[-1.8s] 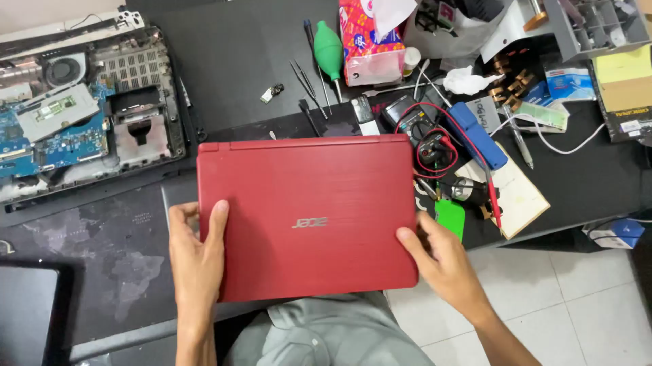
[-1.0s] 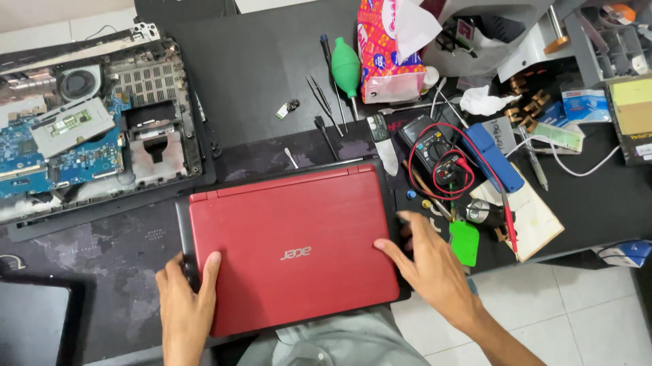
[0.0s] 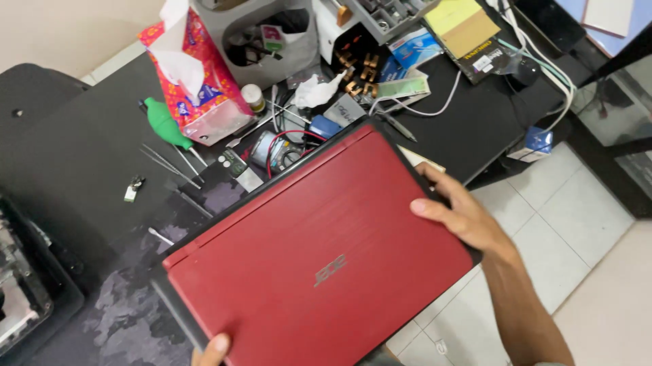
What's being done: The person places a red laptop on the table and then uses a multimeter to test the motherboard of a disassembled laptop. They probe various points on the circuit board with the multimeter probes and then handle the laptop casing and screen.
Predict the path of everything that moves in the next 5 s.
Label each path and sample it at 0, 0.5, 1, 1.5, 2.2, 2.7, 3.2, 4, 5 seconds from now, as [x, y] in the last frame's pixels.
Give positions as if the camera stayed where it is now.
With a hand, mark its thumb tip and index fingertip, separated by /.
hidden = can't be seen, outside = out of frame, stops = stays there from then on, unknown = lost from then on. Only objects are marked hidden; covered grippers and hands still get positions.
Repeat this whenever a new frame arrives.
red Acer laptop: [321, 262] [485, 209] [514, 195] [535, 169] [535, 151] [551, 146] [530, 131] [511, 116] [502, 104]
black laptop: [318, 262] [474, 209] [501, 190] [520, 165] [525, 138] [537, 142] [519, 127] [499, 120] [490, 119]
left hand: [226, 357]/[226, 320] [433, 252]/[425, 236] [475, 230]/[456, 216] [478, 196]/[472, 196] [498, 175]/[489, 173] [512, 185]/[511, 194] [497, 182]/[501, 185] [459, 195]/[476, 195] [415, 217]/[423, 232]
right hand: [416, 204]/[407, 173] [562, 138]/[538, 124] [572, 127]/[552, 112] [594, 104]/[586, 89] [604, 99]/[630, 78] [600, 151]/[623, 143] [573, 140]/[596, 131] [556, 126]/[576, 123] [445, 220]/[442, 201]

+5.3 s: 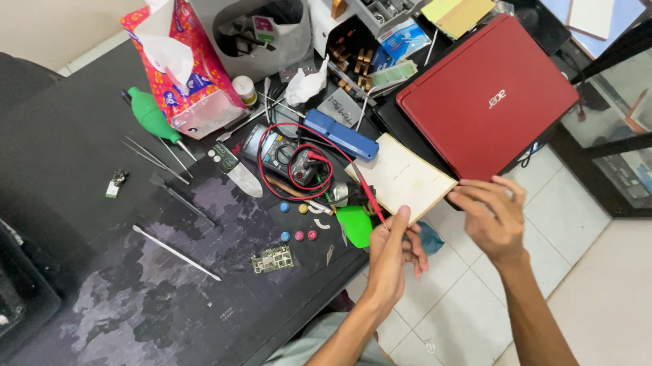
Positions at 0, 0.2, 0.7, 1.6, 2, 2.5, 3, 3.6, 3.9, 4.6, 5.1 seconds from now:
cream notepad: [403, 178] [411, 176] [436, 90] [315, 131] [315, 131] [315, 131] hidden hidden hidden hidden hidden
black digital multimeter: [286, 158] [286, 158] [286, 158] [262, 134] [179, 164] outside outside outside outside outside outside
left hand: [398, 210]/[411, 233] [405, 211]/[418, 237] [427, 289]/[431, 311] [163, 329]/[184, 333] [45, 358]/[85, 336] outside outside outside outside outside outside
right hand: [462, 199]/[445, 199] [450, 199]/[449, 185] [490, 130]/[476, 121] [251, 161]/[246, 132] [133, 219]/[142, 162] outside outside outside outside outside outside

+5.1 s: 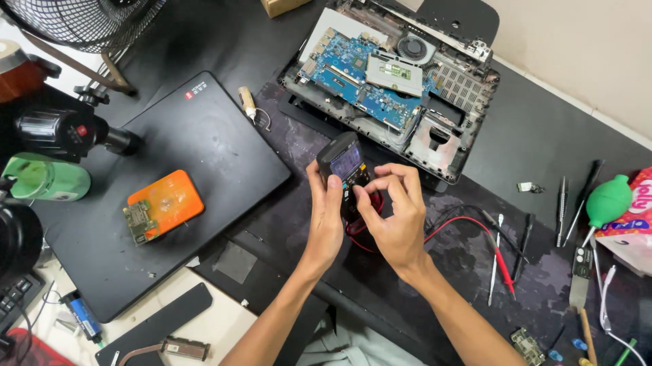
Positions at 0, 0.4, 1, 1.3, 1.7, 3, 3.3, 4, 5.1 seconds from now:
black digital multimeter: [347, 178] [344, 175] [338, 175] [350, 184] [302, 152] [285, 152] [206, 135] [215, 142] [219, 160]
red multimeter probe: [503, 266] [503, 266] [503, 266] [503, 266] [503, 266] [503, 266] [503, 266] [503, 266] [452, 239]
black multimeter probe: [505, 235] [505, 235] [505, 235] [505, 235] [505, 235] [505, 235] [505, 235] hidden [458, 217]
left hand: [331, 177]/[334, 156] [328, 175]/[330, 154] [310, 161]/[328, 136] [343, 173]/[344, 139] [295, 153]/[286, 114] [262, 137]/[275, 118] [183, 122]/[196, 115] [211, 126]/[176, 117] [269, 292]/[282, 291]
right hand: [359, 191]/[369, 187] [355, 190]/[365, 186] [368, 181]/[377, 162] [373, 182]/[367, 171] [345, 225]/[334, 174] [338, 216]/[345, 219] [349, 222]/[369, 224] [415, 224]/[411, 210] [435, 213]/[425, 207]

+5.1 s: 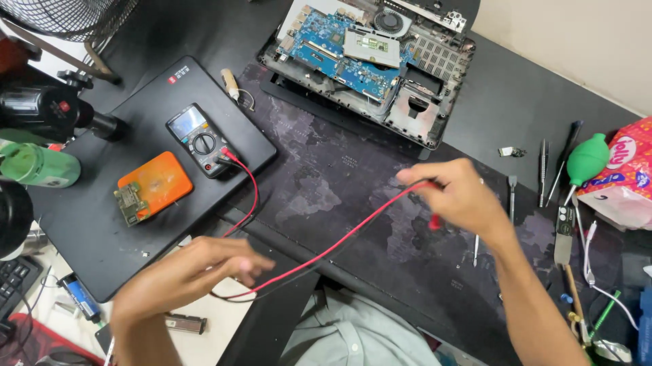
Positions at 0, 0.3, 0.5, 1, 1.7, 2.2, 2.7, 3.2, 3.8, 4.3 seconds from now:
red multimeter probe: [435, 213] [337, 232] [331, 212] [324, 211] [322, 216] [324, 215] [327, 217] [330, 213] [313, 185] [325, 192]
black multimeter probe: [438, 189] [339, 226] [329, 215] [317, 210] [314, 215] [315, 214] [322, 217] [323, 214] [292, 180] [299, 183]
left hand: [251, 267]/[265, 268] [357, 248]/[357, 231] [344, 223]/[343, 208] [311, 208]/[327, 211] [310, 211]/[327, 214] [309, 212]/[327, 214] [315, 215]/[332, 216] [315, 214]/[331, 214] [291, 153]/[292, 183] [313, 167]/[313, 191]
right hand: [415, 187]/[405, 182] [329, 229]/[333, 223] [332, 234]/[324, 207] [333, 178]/[334, 164] [396, 233]/[401, 219] [412, 242]/[408, 241] [504, 172]/[505, 164] [558, 155]/[556, 148] [430, 129]/[431, 117] [371, 64]/[373, 20]

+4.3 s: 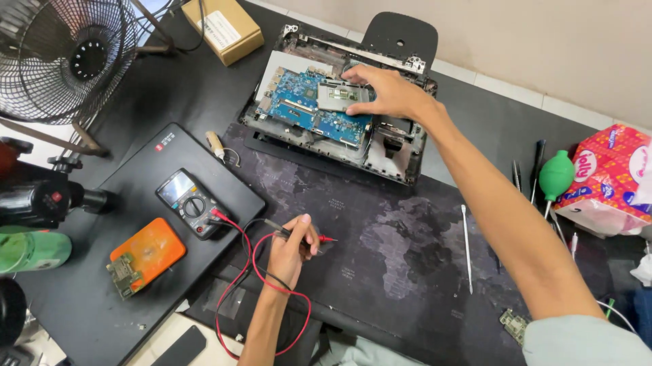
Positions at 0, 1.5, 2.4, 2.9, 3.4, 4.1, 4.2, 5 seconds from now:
red multimeter probe: [318, 238] [268, 266] [321, 291] [328, 282] [314, 264] [324, 257] stops
black multimeter probe: [290, 234] [240, 288] [343, 316] [390, 267] [417, 259] [388, 271] [388, 275] [376, 272]
silver touchpad module: [343, 98] [411, 121] stops
blue laptop motherboard: [314, 108] [309, 115] [341, 244] stops
left hand: [302, 216]/[305, 240] [263, 287]/[259, 276] [337, 308]/[341, 291] [334, 289]/[342, 270] [334, 284]/[339, 261] [324, 259]/[331, 245] stops
right hand: [347, 113]/[345, 74] [345, 163]/[351, 105] [357, 289]/[362, 280] [381, 266]/[389, 259] [411, 244]/[407, 242] [376, 263]/[381, 253] [371, 262]/[375, 252] [364, 267]/[364, 259]

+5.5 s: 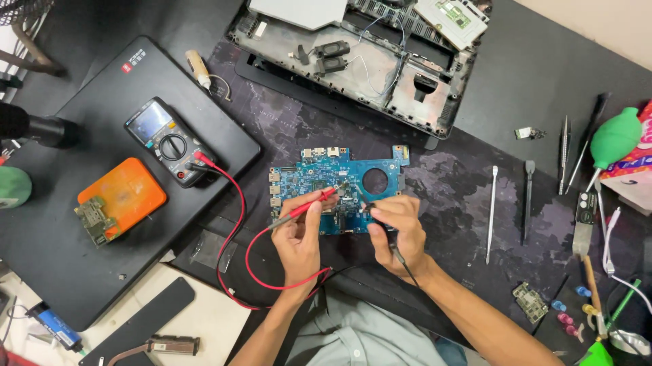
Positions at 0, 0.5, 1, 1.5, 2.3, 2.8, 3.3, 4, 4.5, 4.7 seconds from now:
red multimeter probe: [309, 205] [310, 202] [314, 203] [315, 203] [317, 206] [337, 218] [341, 223] [341, 224] [350, 220] [352, 221]
black multimeter probe: [385, 229] [365, 221] [396, 201] [382, 207] [389, 201] [421, 225] [408, 232] [409, 228] [427, 226] [424, 227]
left hand: [318, 203]/[320, 193] [318, 202]/[321, 192] [325, 197]/[328, 189] [328, 200]/[331, 191] [331, 201]/[332, 193] [349, 215]/[351, 208] [353, 221]/[357, 213] [356, 220]/[358, 215] [365, 217]/[369, 212] [367, 218]/[371, 213]
right hand: [370, 222]/[380, 214] [350, 218]/[351, 206] [373, 195]/[375, 185] [364, 204]/[367, 194] [368, 199]/[370, 190] [401, 220]/[406, 213] [388, 230]/[394, 220] [387, 227]/[393, 217] [403, 221]/[406, 216] [401, 222]/[405, 216]

